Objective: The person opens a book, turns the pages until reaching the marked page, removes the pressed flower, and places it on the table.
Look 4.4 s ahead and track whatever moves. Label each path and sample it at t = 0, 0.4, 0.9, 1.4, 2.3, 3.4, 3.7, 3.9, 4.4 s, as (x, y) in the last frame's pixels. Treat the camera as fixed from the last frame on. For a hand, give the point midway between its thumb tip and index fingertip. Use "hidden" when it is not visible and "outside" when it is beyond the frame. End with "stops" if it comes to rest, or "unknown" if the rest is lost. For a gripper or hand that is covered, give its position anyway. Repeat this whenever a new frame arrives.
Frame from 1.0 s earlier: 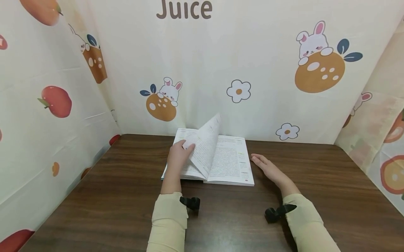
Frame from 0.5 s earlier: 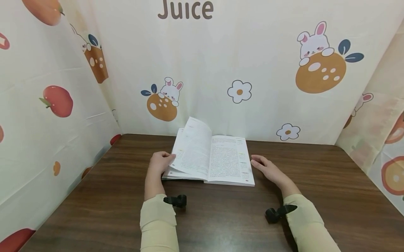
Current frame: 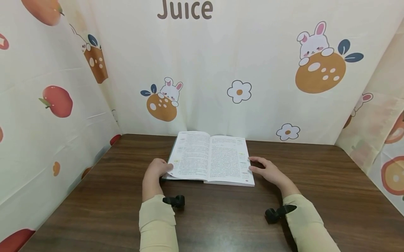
left hand: (168, 171) (169, 171) (169, 169) (210, 161) (206, 159) (209, 158) (209, 157) stops
right hand: (250, 164) (250, 165) (250, 166) (250, 165) (250, 166) (249, 170) (250, 171) stops

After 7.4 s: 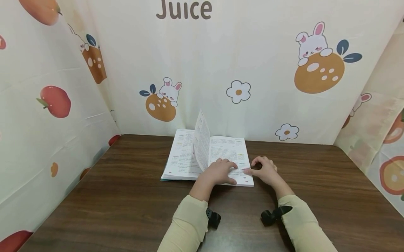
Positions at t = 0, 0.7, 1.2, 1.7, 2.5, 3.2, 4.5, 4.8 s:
left hand: (238, 178) (237, 173) (212, 148) (179, 151) (171, 172) (171, 163) (214, 165) (210, 163)
right hand: (249, 169) (254, 160) (249, 161) (248, 164) (248, 165) (248, 166) (247, 167) (246, 169)

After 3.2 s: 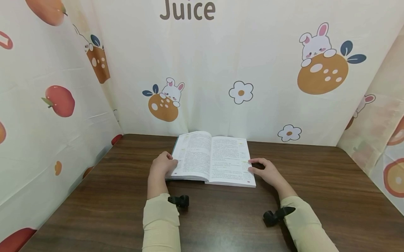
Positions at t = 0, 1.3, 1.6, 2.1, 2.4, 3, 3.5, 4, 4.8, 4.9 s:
left hand: (173, 163) (216, 165) (212, 163) (211, 161) (212, 161) (221, 159) (237, 177) (232, 168) (238, 183) (238, 183)
right hand: (250, 166) (249, 168) (248, 170) (250, 175) (250, 176) (249, 174) (249, 171) (254, 158) (249, 172) (249, 172)

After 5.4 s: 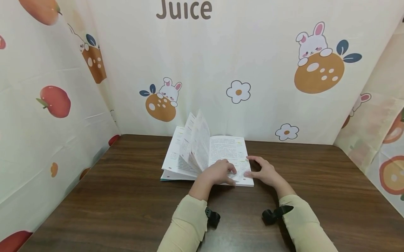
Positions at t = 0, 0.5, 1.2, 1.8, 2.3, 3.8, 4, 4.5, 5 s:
left hand: (236, 181) (229, 162) (189, 145) (169, 169) (169, 172) (196, 159) (199, 162) (200, 160) (214, 155)
right hand: (247, 166) (254, 155) (250, 160) (249, 163) (249, 164) (249, 163) (249, 163) (249, 164) (250, 170)

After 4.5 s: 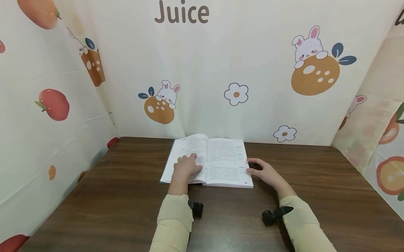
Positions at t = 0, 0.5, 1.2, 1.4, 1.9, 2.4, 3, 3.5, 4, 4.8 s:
left hand: (199, 162) (212, 157) (230, 166) (234, 176) (231, 176) (219, 157) (188, 144) (176, 152) (170, 164) (169, 172)
right hand: (247, 166) (248, 172) (246, 173) (246, 172) (248, 163) (252, 159) (251, 160) unknown

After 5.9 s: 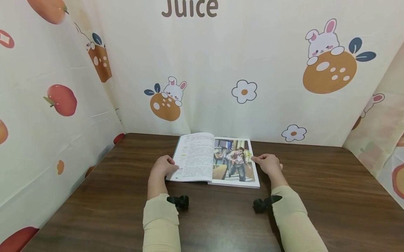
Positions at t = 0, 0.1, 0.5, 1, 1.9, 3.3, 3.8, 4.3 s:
paperback book: (213, 160) (213, 160) (213, 160) (213, 160) (213, 160) (214, 158) (216, 158) (233, 162)
small yellow pressed flower: (248, 155) (249, 155) (268, 156) stops
left hand: (175, 168) (175, 168) (174, 168) (174, 168) (175, 155) (185, 149) (186, 132) (235, 174)
right hand: (256, 161) (257, 160) (275, 162) (280, 163) (302, 157) (261, 159) stops

